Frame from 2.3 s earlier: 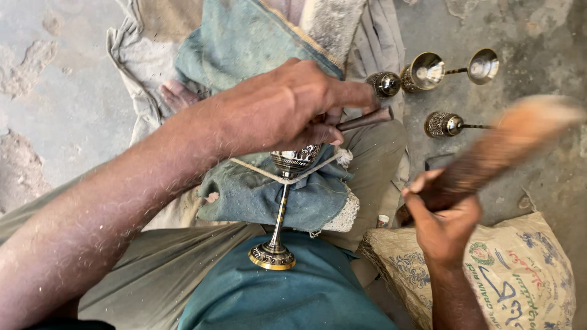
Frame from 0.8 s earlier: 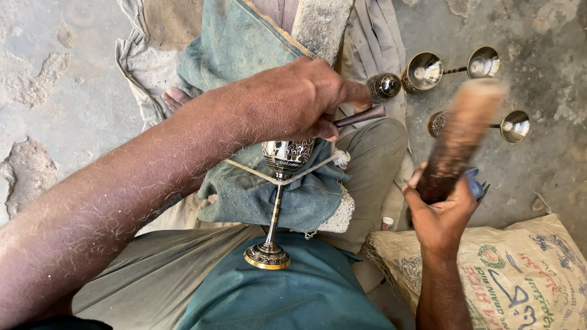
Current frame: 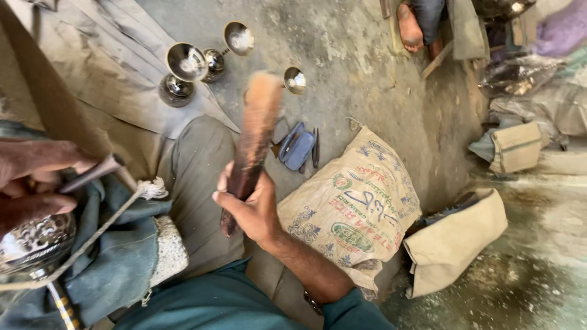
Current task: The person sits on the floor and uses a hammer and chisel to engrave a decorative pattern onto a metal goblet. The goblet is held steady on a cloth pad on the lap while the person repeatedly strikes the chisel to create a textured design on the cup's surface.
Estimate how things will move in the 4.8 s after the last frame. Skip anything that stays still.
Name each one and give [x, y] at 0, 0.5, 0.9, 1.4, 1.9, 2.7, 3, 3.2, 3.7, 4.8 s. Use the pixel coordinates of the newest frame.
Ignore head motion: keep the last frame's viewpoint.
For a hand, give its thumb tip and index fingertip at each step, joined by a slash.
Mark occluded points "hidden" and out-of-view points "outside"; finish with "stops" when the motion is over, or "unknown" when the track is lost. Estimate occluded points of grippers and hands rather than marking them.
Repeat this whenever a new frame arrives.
wooden mallet stick: [251, 151] [265, 150] [253, 109] [140, 15] [173, 18] [169, 105] [161, 78] [169, 96] [156, 74] [163, 71]
metal chisel: [92, 174] outside [7, 164] [6, 169] [4, 163] [10, 168] [11, 167] outside outside outside
left hand: [101, 184]/[114, 153] outside [39, 200]/outside [35, 203]/outside [36, 200]/outside [31, 203]/outside [34, 202]/outside [22, 206]/outside [28, 213]/outside [28, 200]/outside
right hand: [216, 194]/[223, 173] [241, 174]/[249, 150] [226, 175]/[226, 150] [164, 112]/[144, 71] [192, 101]/[187, 66] [225, 121]/[205, 96] [216, 120]/[206, 84] [234, 126]/[210, 98] [201, 116]/[183, 84] [228, 113]/[205, 83]

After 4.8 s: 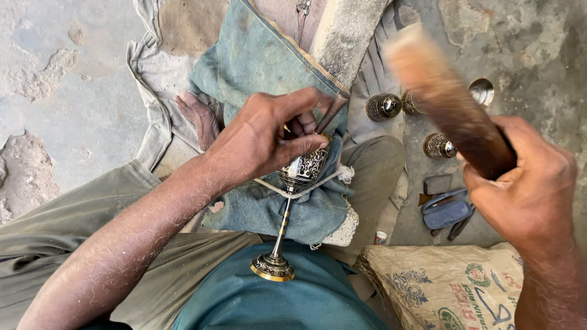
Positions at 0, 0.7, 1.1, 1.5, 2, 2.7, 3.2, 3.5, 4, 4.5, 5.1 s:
wooden mallet stick: [449, 105] [502, 85] [459, 92] [426, 106] [430, 88] [426, 105] [531, 91] [446, 131] [503, 73] [416, 94] [411, 63]
metal chisel: [330, 115] [335, 120] [322, 113] [326, 112] [324, 112] [324, 115] [327, 114] [312, 97] [310, 103] [304, 101] [291, 99]
left hand: [323, 146]/[321, 113] [322, 152]/[332, 118] [320, 141]/[312, 114] [321, 144]/[328, 104] [322, 141]/[330, 100] [320, 145]/[331, 104] [320, 143]/[330, 109] [312, 135]/[310, 100] [311, 138]/[310, 96] [303, 136]/[301, 102] [297, 126]/[290, 94]
right hand: [475, 164]/[483, 134] [450, 163]/[463, 137] [470, 158]/[476, 127] [484, 150]/[472, 120] [469, 142]/[472, 108] [468, 142]/[475, 114] [460, 141]/[472, 112] [440, 182]/[448, 165] [460, 151]/[470, 137] [471, 100]/[461, 82] [468, 110]/[453, 73]

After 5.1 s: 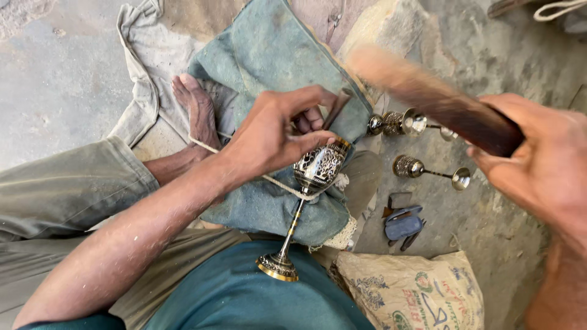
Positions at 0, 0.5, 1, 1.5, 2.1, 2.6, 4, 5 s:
wooden mallet stick: [438, 101] [388, 196] hidden hidden hidden hidden hidden [423, 232]
metal chisel: [335, 110] [309, 229] [342, 285] [345, 310] outside [313, 251] [233, 177] [311, 155]
engraved metal goblet: [306, 191] [306, 191] [307, 190] [303, 193] [315, 206] [315, 206] [326, 211] [338, 216]
long pale stone slab: [390, 32] [390, 32] [390, 32] [382, 53] [398, 74] stops
left hand: [334, 137]/[335, 105] [300, 249]/[303, 229] [311, 288]/[324, 272] [309, 283]/[309, 269] outside/[322, 329] [300, 277]/[314, 259] [249, 187]/[248, 181] [327, 176]/[309, 162]
right hand: [478, 150]/[474, 117] [374, 222]/[383, 208] [403, 154]/[415, 139] [364, 38]/[420, 5] [397, 147]/[426, 115] [351, 256]/[352, 250] [272, 294]/[259, 281] [401, 249]/[442, 215]

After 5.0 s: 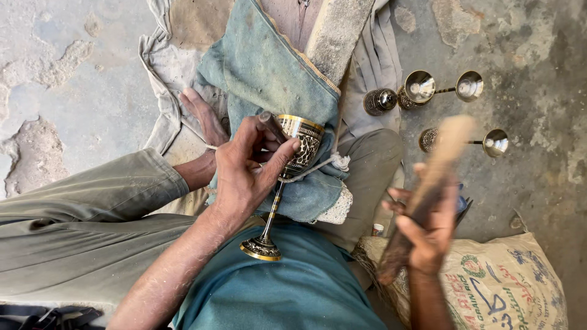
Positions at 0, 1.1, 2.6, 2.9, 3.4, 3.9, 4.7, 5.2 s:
wooden mallet stick: [424, 197] [430, 142] [347, 172] [386, 168] [485, 70] [369, 77] [378, 58] [368, 94]
metal chisel: [274, 128] [349, 131] [264, 155] [276, 129] [279, 123] [283, 123] stops
left hand: [294, 146]/[274, 135] [334, 149]/[353, 119] [274, 165]/[270, 144] [288, 151]/[269, 135] [294, 145]/[276, 121] [294, 143]/[281, 112] [294, 143]/[283, 114] [295, 142]/[286, 113]
right hand: [402, 218]/[444, 176] [405, 187]/[421, 164] [288, 224]/[306, 195] [365, 205]/[375, 145] [417, 141]/[425, 119] [453, 113]/[434, 61] [442, 114]/[429, 75] [449, 126]/[428, 89]

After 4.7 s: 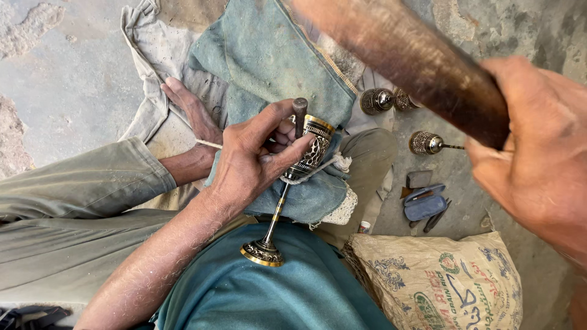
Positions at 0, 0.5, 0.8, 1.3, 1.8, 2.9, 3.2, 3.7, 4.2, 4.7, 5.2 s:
wooden mallet stick: [413, 62] [394, 99] [428, 68] [549, 83] [429, 61] [458, 69] [412, 108] [437, 75] [504, 83] [426, 74] [432, 26]
metal chisel: [300, 119] [303, 119] [305, 119] [303, 113] [305, 111] [311, 115] [314, 117] [315, 115] [310, 106] [294, 104] [291, 103]
left hand: [307, 142]/[298, 110] [308, 141]/[302, 109] [310, 142]/[304, 108] [311, 141]/[301, 103] [313, 141]/[308, 101] [316, 141]/[315, 102] [317, 141]/[318, 102] [317, 142]/[319, 104] [317, 139]/[319, 96] [308, 131]/[300, 98] [303, 132]/[293, 94]
right hand: [472, 130]/[467, 89] [475, 142]/[461, 103] [473, 138]/[464, 99] [484, 138]/[475, 103] [487, 123]/[478, 87] [478, 137]/[472, 106] [477, 143]/[468, 116] [483, 142]/[471, 112] [475, 129]/[493, 89] [450, 133]/[454, 70] [441, 73]/[424, 21]

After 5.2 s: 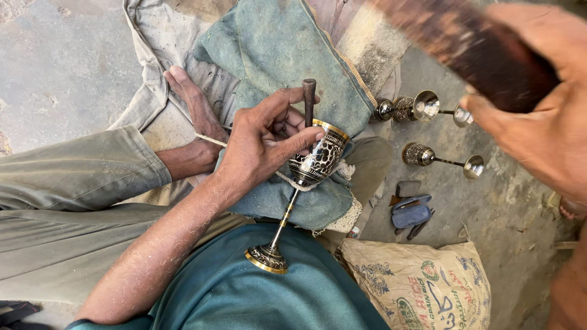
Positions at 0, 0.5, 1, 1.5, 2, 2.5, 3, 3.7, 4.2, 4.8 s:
wooden mallet stick: [472, 48] [435, 60] [418, 85] [510, 54] [533, 108] [509, 83] [499, 112] [499, 144] [418, 152] [419, 151]
metal chisel: [309, 104] [315, 103] [318, 103] [319, 103] [317, 99] [336, 105] [333, 99] [351, 126] [301, 145] [312, 142]
left hand: [318, 135]/[312, 95] [321, 132]/[317, 94] [324, 132]/[323, 94] [323, 132]/[322, 95] [325, 127]/[320, 91] [336, 133]/[336, 95] [334, 131]/[334, 91] [350, 152]/[356, 112] [323, 155]/[305, 138] [323, 153]/[310, 133]
right hand: [471, 94]/[467, 42] [476, 98]/[467, 44] [475, 108]/[446, 60] [475, 107]/[487, 45] [469, 85]/[478, 74] [448, 113]/[471, 82] [458, 142]/[466, 122] [429, 203]/[448, 181] [495, 198]/[504, 160] [494, 191]/[502, 141]

